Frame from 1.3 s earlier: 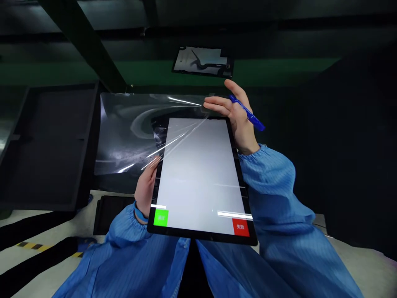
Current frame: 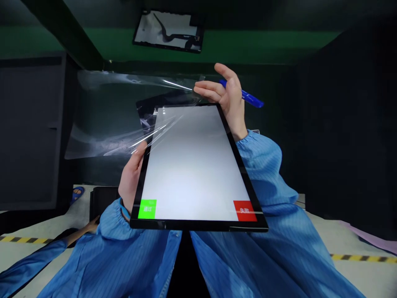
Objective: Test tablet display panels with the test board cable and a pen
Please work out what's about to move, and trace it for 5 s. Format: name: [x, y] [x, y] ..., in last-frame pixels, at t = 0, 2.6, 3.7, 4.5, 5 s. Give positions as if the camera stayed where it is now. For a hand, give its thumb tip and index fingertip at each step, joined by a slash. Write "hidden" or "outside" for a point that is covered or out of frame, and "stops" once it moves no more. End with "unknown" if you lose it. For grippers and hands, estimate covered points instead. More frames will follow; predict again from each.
blue pen: [246, 96] [336, 123] [261, 150] [224, 156] [219, 123]
tablet display panel: [192, 163] [163, 138] [158, 145] [153, 119] [161, 200]
clear protective film: [130, 114] [149, 123] [155, 135] hidden hidden
orange ribbon cable: hidden [211, 150] [211, 150] [210, 144] [208, 140]

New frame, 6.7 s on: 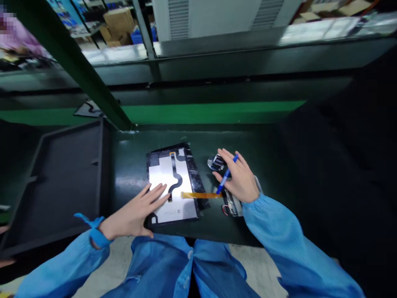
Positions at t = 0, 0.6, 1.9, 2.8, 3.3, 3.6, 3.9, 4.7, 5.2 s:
blue pen: [227, 174] [231, 175] [217, 194] [242, 186] [235, 191] [235, 193] [213, 195] [221, 198] [219, 199]
tablet display panel: [172, 185] [160, 209] [167, 105] [133, 122] stops
tablet display panel: [194, 172] [194, 172] [194, 172] [129, 188] [174, 188] [183, 184] stops
orange ribbon cable: [201, 195] [201, 195] [195, 197] [221, 181] [213, 190] [212, 185] [193, 187] [198, 189] [200, 191]
left hand: [154, 233]/[170, 192] [151, 233]/[165, 213] [182, 115]/[182, 103] [138, 231]/[124, 216] [171, 216]/[170, 220] [182, 236]/[179, 279] [179, 171]/[177, 170] [191, 189]/[192, 191] [193, 193]/[194, 197]
right hand: [216, 170]/[218, 150] [217, 170]/[219, 148] [205, 195]/[202, 182] [220, 183]/[223, 179] [212, 185]/[215, 183] [211, 183]/[212, 183] [191, 188]/[192, 186] [197, 189]/[199, 192] [197, 190]/[199, 194]

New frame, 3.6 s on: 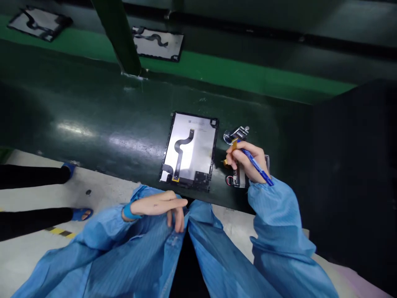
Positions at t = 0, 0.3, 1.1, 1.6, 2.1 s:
blue pen: [256, 165] [231, 163] [239, 167] [236, 168] [227, 171]
orange ribbon cable: [231, 153] [209, 152] [214, 155] [214, 158] hidden
left hand: [190, 195]/[182, 226] [193, 135]/[189, 133] [208, 154]/[208, 155] [207, 158]/[207, 162] [206, 162]/[207, 165]
right hand: [230, 150]/[228, 152] [209, 152]/[207, 152] [214, 154]/[214, 159] [213, 156]/[213, 161] [210, 161]/[212, 167]

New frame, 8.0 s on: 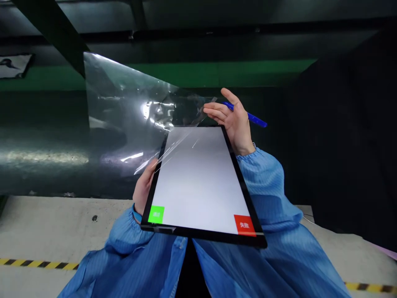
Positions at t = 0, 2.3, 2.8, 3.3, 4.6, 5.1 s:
blue pen: [248, 116] [153, 247] [178, 226] [207, 201] [256, 161] [227, 183]
tablet display panel: [200, 180] [190, 167] [187, 166] [184, 166] hidden [167, 150]
clear protective film: [140, 116] [157, 178] [144, 212] [184, 161] hidden hidden
left hand: [154, 169]/[147, 156] [159, 168]/[164, 169] unknown
right hand: [235, 99]/[218, 88] [150, 284]/[132, 263] outside/[143, 287] [179, 197]/[168, 178] [246, 149]/[241, 147] [201, 169]/[200, 162]

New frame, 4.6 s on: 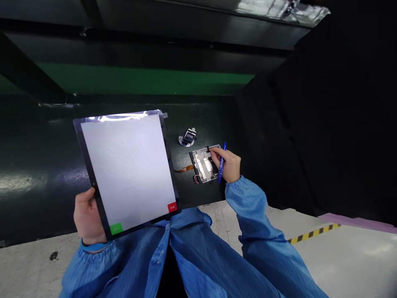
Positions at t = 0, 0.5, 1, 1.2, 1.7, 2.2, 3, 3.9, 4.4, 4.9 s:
blue pen: [222, 161] [198, 190] [216, 170] [204, 169] [199, 175] [199, 177] [223, 154] outside [321, 238] [181, 226]
tablet display panel: hidden [135, 165] [134, 225] [137, 195] [144, 182] [144, 182] [116, 157] [107, 65] stops
orange ribbon cable: [184, 170] [188, 167] [192, 164] [194, 163] [178, 167] [172, 171] [178, 170] stops
black foam tray: hidden hidden hidden hidden hidden hidden outside outside [321, 149] [73, 250]
stacked pair of tablet display panels: hidden hidden hidden hidden hidden hidden hidden hidden [349, 206] [122, 236]
right hand: [213, 151]/[209, 150] [172, 180]/[171, 172] [186, 165]/[191, 163] [180, 163]/[194, 160] [177, 169]/[188, 168] [179, 166]/[189, 167] [208, 145]/[211, 118] outside unknown

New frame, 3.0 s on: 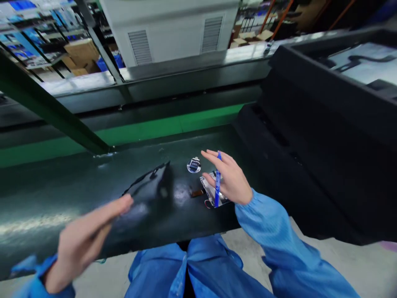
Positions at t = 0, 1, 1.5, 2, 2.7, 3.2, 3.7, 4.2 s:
blue pen: [218, 179] outside [300, 248] [187, 245] [101, 226] [156, 215] [198, 207] [204, 205]
tablet display panel: [140, 189] [135, 123] stops
orange ribbon cable: [197, 194] [197, 194] [197, 194] [197, 194] [197, 194] [195, 201] [194, 207] [194, 205]
black foam tray: [344, 79] outside [288, 168] [108, 265] [4, 242] [25, 224] stops
stacked pair of tablet display panels: hidden hidden [307, 213] [142, 263] [27, 238] [33, 233] outside [119, 208]
left hand: [111, 216]/[125, 201] [258, 120]/[251, 130] [187, 168]/[195, 147] outside outside outside outside [108, 224]/[104, 218]
right hand: [205, 172]/[202, 153] outside unknown

